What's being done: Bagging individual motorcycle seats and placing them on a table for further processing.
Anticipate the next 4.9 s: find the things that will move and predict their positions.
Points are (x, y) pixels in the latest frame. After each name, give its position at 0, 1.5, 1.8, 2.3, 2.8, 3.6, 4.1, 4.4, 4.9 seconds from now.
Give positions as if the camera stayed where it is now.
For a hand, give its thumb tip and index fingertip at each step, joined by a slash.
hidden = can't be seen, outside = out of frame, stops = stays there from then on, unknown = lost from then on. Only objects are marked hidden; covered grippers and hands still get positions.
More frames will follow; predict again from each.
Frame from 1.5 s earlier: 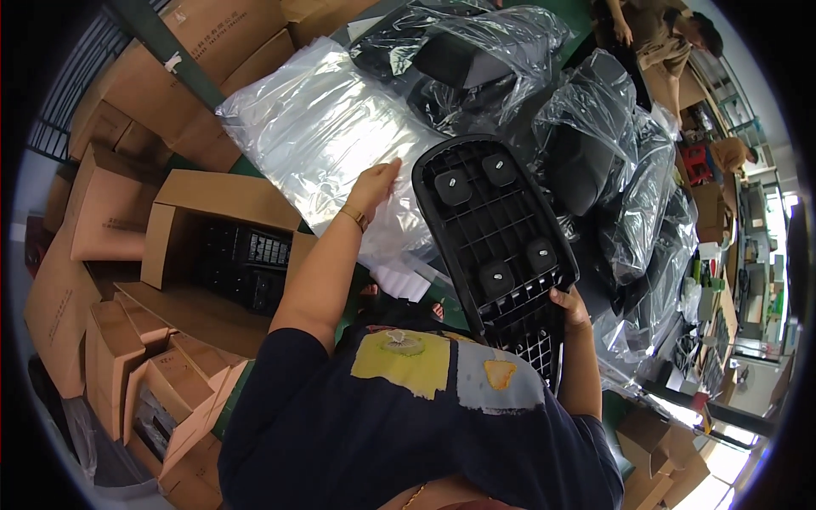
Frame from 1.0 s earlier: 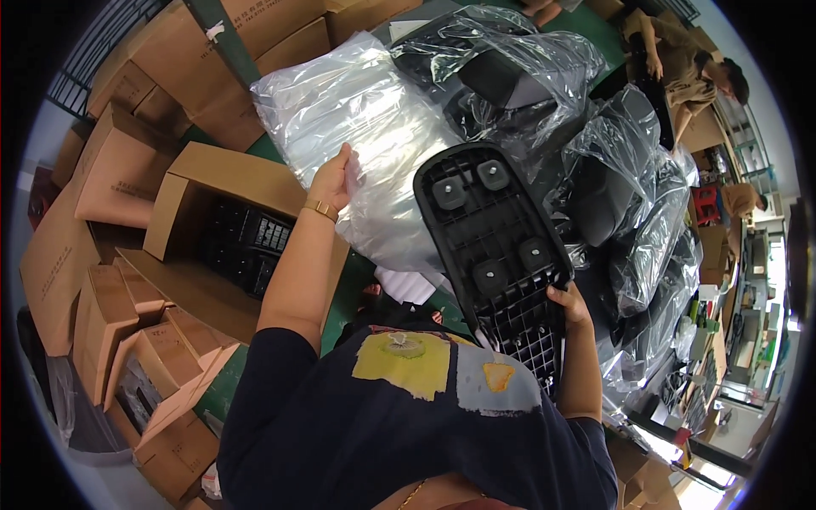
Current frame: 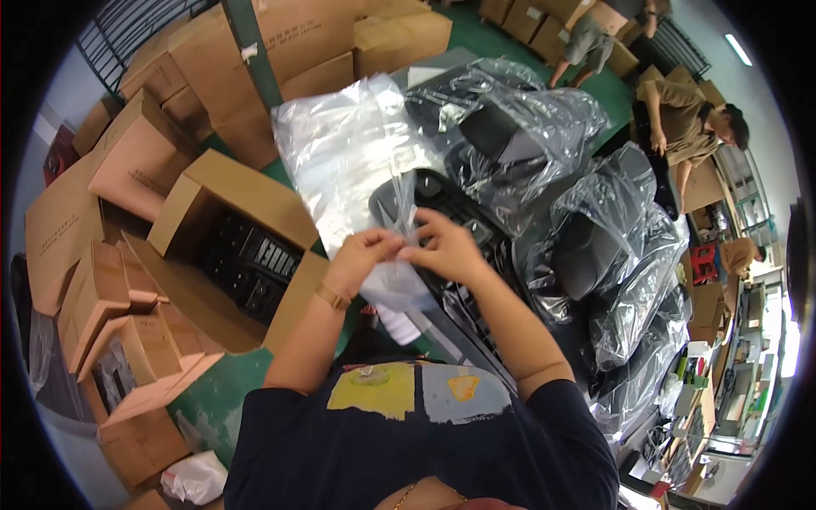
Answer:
black motorcycle seat: (465, 274) (465, 274) (465, 274) (465, 274) (445, 241) (442, 257) (443, 260) (424, 238) (417, 243)
clear plastic bag: (389, 198) (378, 139) (376, 128) (388, 144) (390, 151) (405, 160) (417, 170) (419, 133) (446, 159)
left hand: (390, 239)/(396, 240) (389, 215)/(381, 215) (378, 182)/(357, 178) (378, 204)/(367, 212) (392, 204)/(380, 213) (417, 202)/(419, 190) (462, 197)/(460, 189) (510, 219)/(512, 203) (446, 225)/(463, 209)
right hand: (409, 251)/(421, 219) (446, 186)/(447, 185) (431, 145)/(434, 146) (458, 175)/(458, 178) (452, 173)/(461, 173) (517, 363)/(515, 359) (503, 381)/(502, 359) (504, 376)/(480, 367) (493, 374)/(481, 352)

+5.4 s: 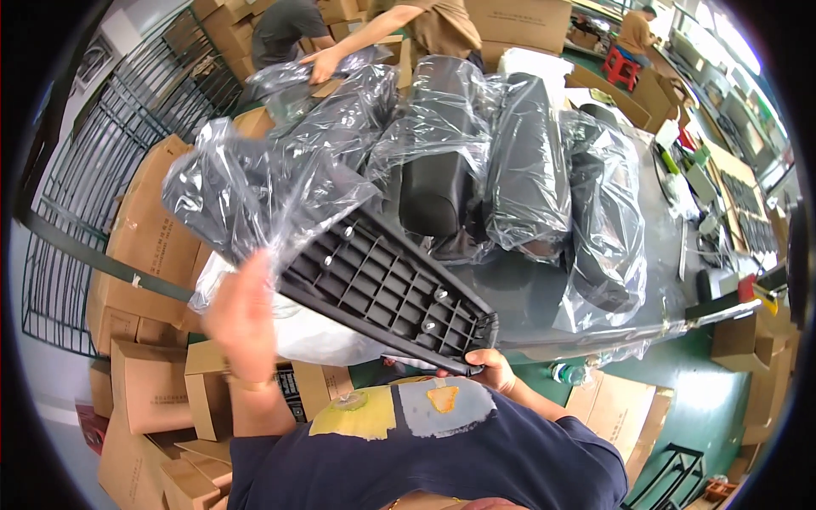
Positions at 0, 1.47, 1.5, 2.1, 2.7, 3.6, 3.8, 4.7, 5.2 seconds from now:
black motorcycle seat: (334, 255) (470, 145) (463, 140) hidden hidden hidden hidden (487, 163) (487, 163)
clear plastic bag: (261, 198) (480, 119) (478, 112) hidden hidden hidden hidden (504, 126) (504, 126)
black motorcycle seat: (271, 388) (271, 388) (271, 388) (271, 388) (297, 394) (266, 409) (281, 410) (270, 420) (241, 410)
left hand: (258, 277)/(257, 251) (451, 319)/(457, 302) (433, 327)/(437, 312) (315, 410)/(317, 407) (348, 387)/(348, 389) (278, 435)/(286, 410) (269, 446)/(273, 419) (216, 389)/(211, 381) (224, 365)/(220, 354)
right hand: (471, 358)/(445, 344) (521, 221)/(508, 216) (524, 215)/(510, 209) (371, 290)/(372, 287) (365, 328)/(367, 325) (290, 384)/(282, 374) (328, 376)/(300, 358) (464, 342)/(447, 295) (285, 449)/(237, 403)

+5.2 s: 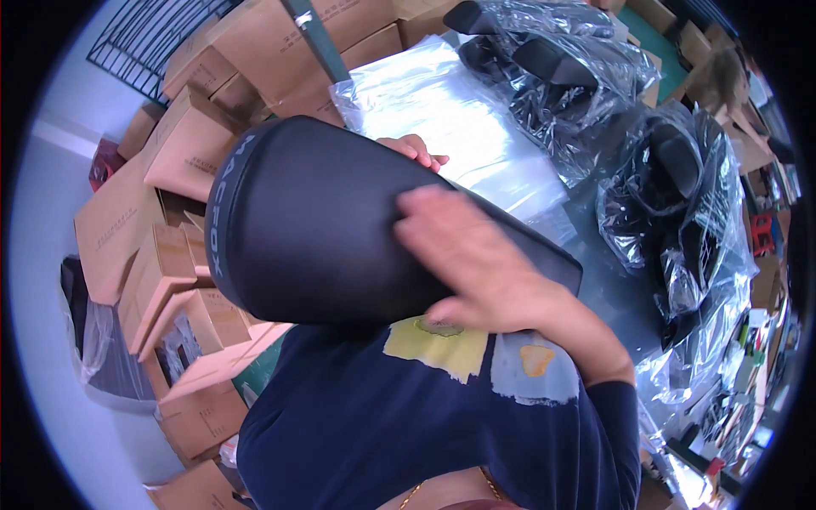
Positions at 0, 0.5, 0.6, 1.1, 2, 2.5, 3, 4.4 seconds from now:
black motorcycle seat: (376, 236) (374, 252) (378, 241) (525, 216) (603, 286) (532, 229) (542, 226) (542, 226)
clear plastic bag: (453, 134) (453, 134) (453, 134) (453, 134) (431, 142) (402, 129) (471, 141) (434, 131)
left hand: (388, 170)/(405, 155) (353, 171)/(382, 154) (347, 174)/(375, 150) (431, 167)/(472, 176) (469, 149)/(468, 162) (340, 120)/(351, 123) (471, 150)/(482, 158) (451, 151)/(446, 165)
right hand: (431, 322)/(411, 230) (483, 266)/(494, 203) (516, 282)/(537, 232) (564, 288)/(582, 239) (621, 347)/(620, 334) (578, 248)/(573, 241) (495, 162)/(500, 161) (502, 125)/(510, 128)

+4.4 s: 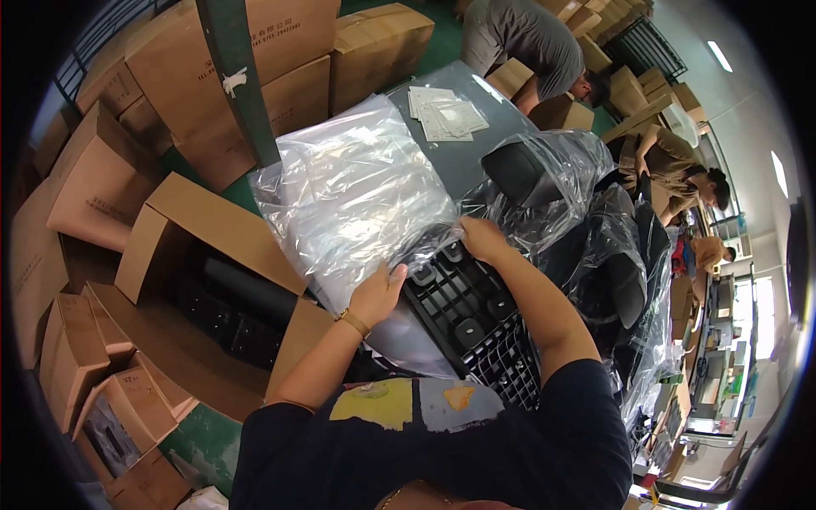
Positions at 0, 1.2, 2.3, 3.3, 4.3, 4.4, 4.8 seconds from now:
black motorcycle seat: (474, 325) (448, 321) (413, 301) (427, 251) (542, 374) (535, 358) (729, 336)
clear plastic bag: (370, 210) (419, 233) (459, 242) (443, 254) (553, 376) (558, 349) (736, 323)
left hand: (402, 267)/(389, 270) (459, 279)/(464, 268) (495, 319)/(504, 306) (425, 355)/(434, 330) (620, 278)/(624, 277) (609, 288)/(621, 289) (500, 311)/(505, 308)
right hand: (453, 227)/(460, 227) (500, 432)/(495, 414) (473, 404)/(481, 368) (485, 411)/(505, 368) (641, 431)/(658, 447) (648, 425)/(695, 424) (725, 349)/(760, 321)

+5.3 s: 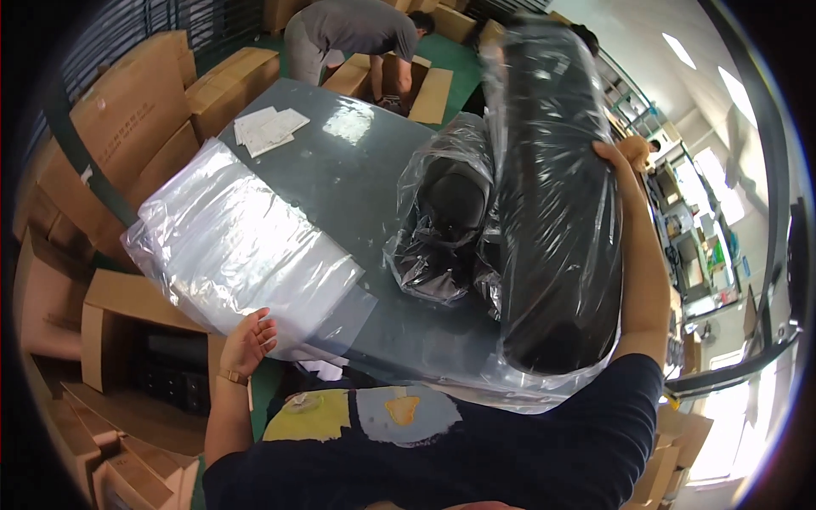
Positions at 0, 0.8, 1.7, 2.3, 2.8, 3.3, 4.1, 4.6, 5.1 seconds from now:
black motorcycle seat: (557, 204) (521, 238) stops
clear plastic bag: (557, 204) (521, 238) stops
black motorcycle seat: (176, 385) (176, 385) (176, 385) (176, 385) (189, 391) (191, 372) (145, 369) (155, 414) (147, 438)
left hand: (251, 317)/(264, 313) (250, 360)/(258, 358) (269, 280)/(232, 260) (228, 354)/(221, 344) (207, 408)/(209, 421) (202, 392)/(201, 396) (163, 407)/(155, 395) (156, 406)/(162, 390) (187, 428)/(195, 406)
right hand: (595, 146)/(578, 142) (598, 168)/(596, 155) (262, 286)/(258, 252) (202, 258)/(194, 223) (223, 232)/(233, 191) (248, 221)/(259, 188) (186, 274)/(183, 246) (239, 376)/(226, 384) (278, 360)/(270, 358)

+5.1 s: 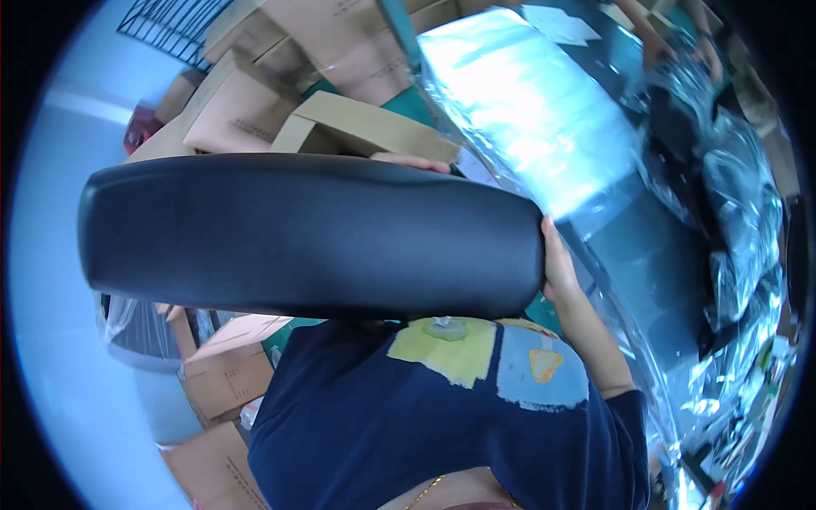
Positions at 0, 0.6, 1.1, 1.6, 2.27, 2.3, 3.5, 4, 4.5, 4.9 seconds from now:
black motorcycle seat: (319, 236) (328, 220) (500, 205) (547, 257) (594, 321) (595, 317) (584, 173) stops
clear plastic bag: (529, 108) (529, 108) (529, 108) (529, 108) (509, 103) (508, 102) (484, 71) (507, 106) (486, 49) (481, 66)
left hand: (383, 237)/(406, 219) (353, 135)/(381, 117) (401, 102)/(424, 100) (607, 230)/(603, 219) (604, 154)/(593, 148) (601, 148)/(591, 146) (506, 108)/(500, 108) (444, 89)/(440, 91) (427, 54)/(443, 60) (491, 80)/(490, 108)
right hand: (528, 205)/(508, 205) (556, 210)/(531, 206) (689, 224)/(638, 185) (588, 271)/(588, 240) (617, 369)/(621, 348) (618, 367)/(621, 346) (602, 151)/(615, 119) (571, 78)/(565, 74) (544, 35)/(549, 32) (566, 77)/(576, 89)

